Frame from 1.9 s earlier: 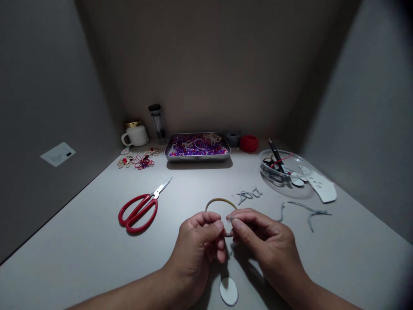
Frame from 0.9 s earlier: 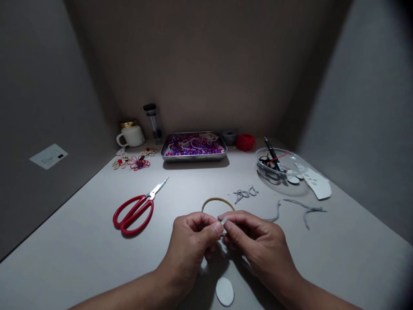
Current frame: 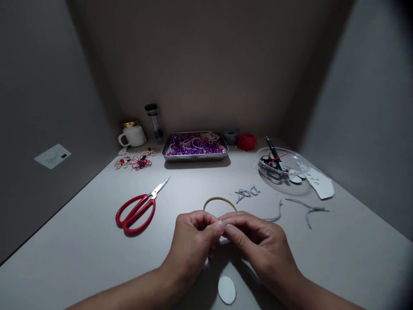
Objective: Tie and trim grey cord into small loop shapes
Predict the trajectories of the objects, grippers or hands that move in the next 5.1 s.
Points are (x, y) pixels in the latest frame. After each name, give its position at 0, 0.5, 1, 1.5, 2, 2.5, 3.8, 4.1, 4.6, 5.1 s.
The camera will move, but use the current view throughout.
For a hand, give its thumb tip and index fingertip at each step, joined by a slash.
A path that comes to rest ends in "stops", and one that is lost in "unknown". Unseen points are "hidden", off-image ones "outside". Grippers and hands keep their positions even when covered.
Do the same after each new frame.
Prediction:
grey cord tied into a loop: (224, 225) (223, 222) (222, 229) (222, 229) (222, 229) (222, 229) (227, 238) (227, 248) (226, 248) (230, 246)
left hand: (226, 223)/(221, 234) (222, 217)/(221, 237) (221, 233)/(222, 236) (220, 233)/(222, 238) (221, 229)/(221, 242) (222, 228)/(220, 248) (228, 237)/(225, 243) (224, 239)/(222, 246) (224, 239)/(220, 238) (227, 235)/(225, 237)
right hand: (226, 226)/(221, 231) (235, 228)/(224, 225) (235, 232)/(223, 221) (234, 233)/(224, 234) (233, 234)/(224, 233) (232, 232)/(226, 233) (225, 232)/(228, 238) (231, 238)/(227, 239) (231, 235)/(232, 244) (234, 238)/(232, 246)

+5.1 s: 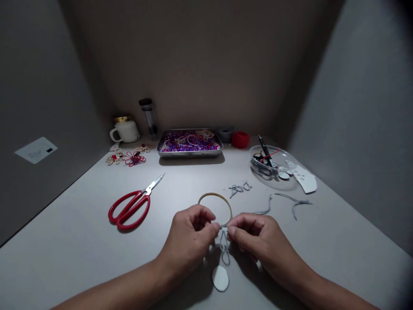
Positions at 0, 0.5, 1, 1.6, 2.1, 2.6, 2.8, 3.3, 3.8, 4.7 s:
left hand: (221, 227)/(219, 230) (222, 235)/(221, 245) (224, 234)/(222, 241) (223, 235)/(223, 245) (221, 238)/(224, 251) (219, 240)/(221, 254) (221, 240)/(222, 255) (221, 236)/(225, 252) (223, 226)/(223, 240) (227, 223)/(228, 234)
right hand: (228, 230)/(226, 237) (226, 237)/(227, 242) (225, 236)/(227, 243) (227, 233)/(226, 240) (228, 241)/(225, 247) (228, 242)/(225, 250) (227, 241)/(224, 247) (227, 238)/(226, 244) (232, 230)/(232, 234) (230, 230)/(232, 235)

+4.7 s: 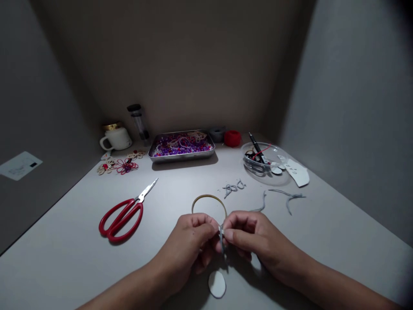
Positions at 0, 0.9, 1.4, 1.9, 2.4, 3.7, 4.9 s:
grey cord tied into a loop: (222, 239) (223, 233) (222, 235) (223, 237) (229, 245) (218, 236) hidden
left hand: (220, 225)/(221, 236) (226, 231)/(216, 234) (224, 235)/(221, 235) (221, 239)/(219, 244) (223, 251)/(226, 258) (216, 236)/(213, 239) (217, 271)/(228, 260)
right hand: (222, 233)/(225, 238) (225, 234)/(223, 236) (223, 233)/(224, 230) (231, 242)/(221, 230) (230, 239)/(231, 243) (230, 238)/(218, 239) (223, 247)/(221, 228)

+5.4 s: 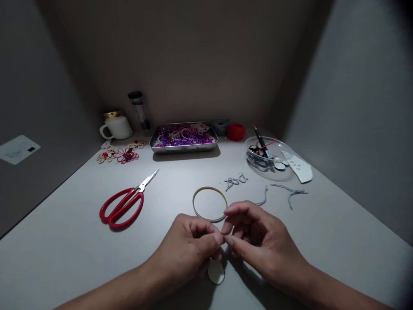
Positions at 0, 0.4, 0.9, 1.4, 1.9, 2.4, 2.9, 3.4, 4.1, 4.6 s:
grey cord tied into a loop: (224, 239) (223, 239) (225, 241) (223, 230) (240, 227) (231, 230) (224, 220) (222, 233) (241, 227) (241, 227)
short grey cord piece: (265, 200) (265, 200) (265, 200) (265, 200) (265, 200) (265, 200) (265, 200) (265, 200) (265, 200) (255, 195)
left hand: (227, 233)/(222, 259) (215, 260)/(219, 256) (221, 235)/(223, 250) (221, 232)/(221, 248) (216, 216)/(221, 235) (231, 236)/(227, 255) (227, 223)/(228, 238) (223, 221)/(221, 235) (205, 218)/(206, 211) (197, 214)/(203, 215)
right hand: (224, 238)/(224, 217) (223, 242)/(225, 216) (223, 237)/(232, 221) (221, 227)/(235, 222) (242, 201)/(254, 215) (231, 206)/(229, 212) (224, 221)/(224, 224) (223, 233)/(225, 237) (278, 198)/(269, 200) (263, 191)/(261, 195)

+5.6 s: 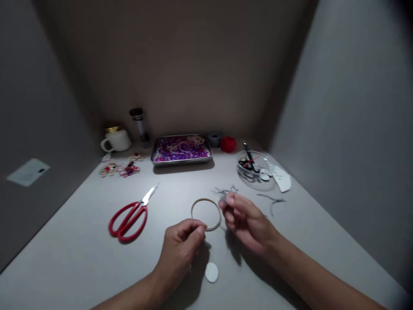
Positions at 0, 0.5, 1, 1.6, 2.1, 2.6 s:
short grey cord piece: (224, 196) (266, 109) (252, 125) (291, 141) (317, 147) (251, 208)
left hand: (207, 230)/(210, 236) outside (308, 295)/(281, 267) unknown
right hand: (227, 197)/(232, 203) (261, 104)/(268, 113) (252, 129)/(257, 134) (291, 136)/(302, 141) (311, 140)/(323, 149) (250, 205)/(254, 212)

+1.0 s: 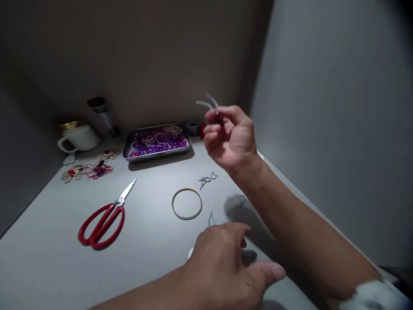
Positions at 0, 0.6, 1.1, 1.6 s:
short grey cord piece: (213, 106) (254, 119) (273, 121) (219, 194)
right hand: (220, 112)/(224, 117) (257, 116)/(267, 121) (273, 118)/(283, 126) (224, 190)/(228, 196)

